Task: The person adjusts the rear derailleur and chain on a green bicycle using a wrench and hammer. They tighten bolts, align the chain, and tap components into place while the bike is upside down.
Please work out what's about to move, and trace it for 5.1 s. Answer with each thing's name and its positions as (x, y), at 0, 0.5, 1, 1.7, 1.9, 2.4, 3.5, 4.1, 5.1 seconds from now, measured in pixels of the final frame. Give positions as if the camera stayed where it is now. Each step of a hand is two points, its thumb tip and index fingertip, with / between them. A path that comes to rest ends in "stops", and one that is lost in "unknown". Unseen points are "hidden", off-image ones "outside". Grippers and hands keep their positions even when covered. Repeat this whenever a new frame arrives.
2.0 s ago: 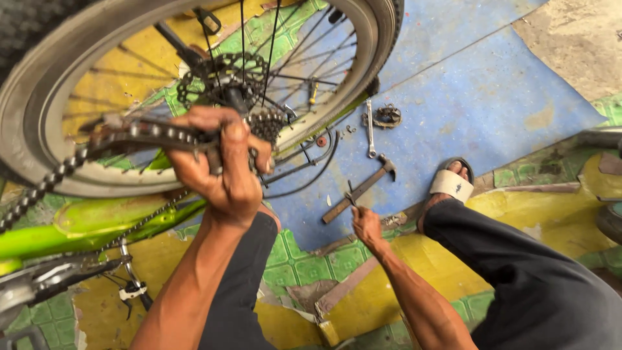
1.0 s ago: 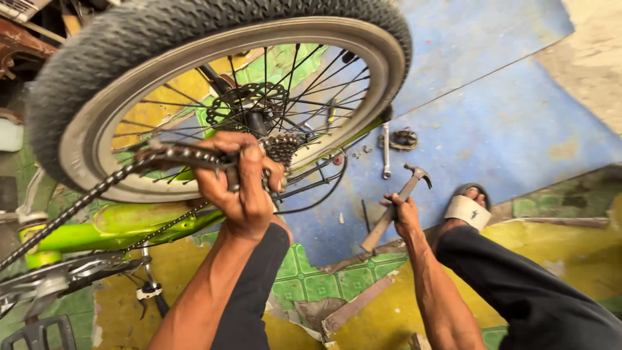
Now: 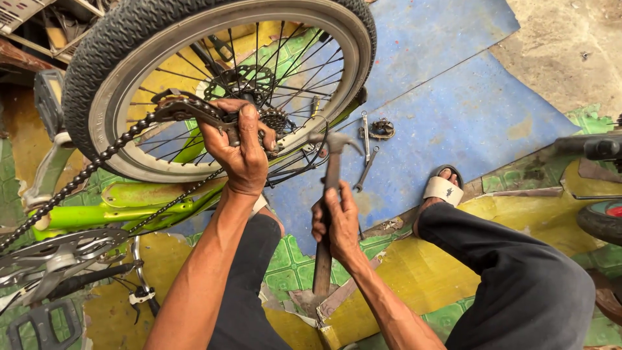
claw hammer with wooden handle: (329, 202) (329, 209) (326, 211) (383, 201) (389, 184) (393, 191) stops
dark combination wrench: (366, 168) (366, 168) (366, 168) (366, 168) (366, 168) (366, 168) (316, 152) (313, 144) (313, 136)
rear derailleur: (202, 111) (200, 112) (200, 112) (200, 124) (192, 137) (205, 143) (222, 106) (223, 98) (223, 96)
left hand: (249, 109)/(234, 103) (249, 108)/(232, 104) (249, 109)/(231, 102) (243, 116)/(227, 117) (242, 124)/(225, 125) (239, 132)/(216, 128) (261, 103)/(253, 102) (262, 100)/(255, 97) (260, 99)/(254, 97)
right hand: (326, 191)/(320, 185) (324, 192)/(320, 189) (320, 194)/(314, 193) (382, 168)/(381, 178) (365, 175)/(374, 174) (351, 185)/(363, 186) (338, 156)/(339, 154) (326, 150)/(327, 141) (322, 134)/(332, 134)

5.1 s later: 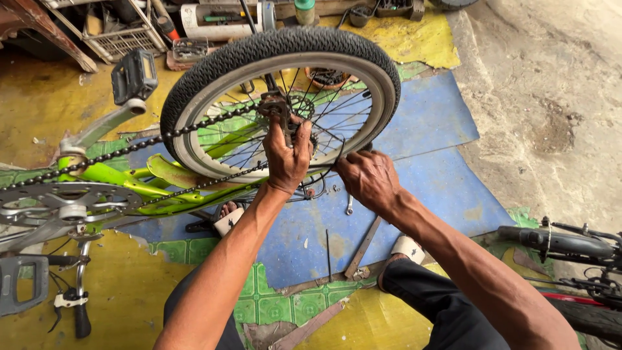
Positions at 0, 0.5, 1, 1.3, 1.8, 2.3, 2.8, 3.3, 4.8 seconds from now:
dark combination wrench: (328, 166) (325, 174) (316, 186) (325, 173) (325, 166) (325, 168) (316, 183) (320, 184) (315, 187)
right hand: (338, 166)/(344, 169) (329, 173)/(328, 170) (313, 184)/(317, 189) (332, 175)/(333, 173) (335, 164)/(344, 169) (335, 168)/(336, 164) (313, 182)/(312, 179) (321, 187)/(322, 188) (314, 188)/(317, 194)

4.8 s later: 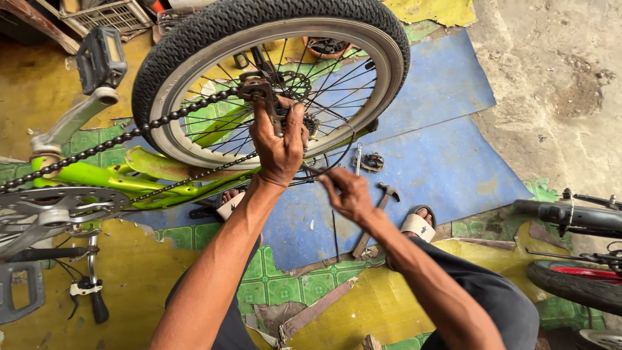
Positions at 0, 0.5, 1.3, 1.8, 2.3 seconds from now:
dark combination wrench: (317, 172) (324, 150) (323, 152) (319, 163) (311, 173)
right hand: (315, 173)/(320, 179) (337, 150)/(349, 153) (335, 153)/(344, 151) (317, 162)/(314, 157) (312, 174)/(311, 174)

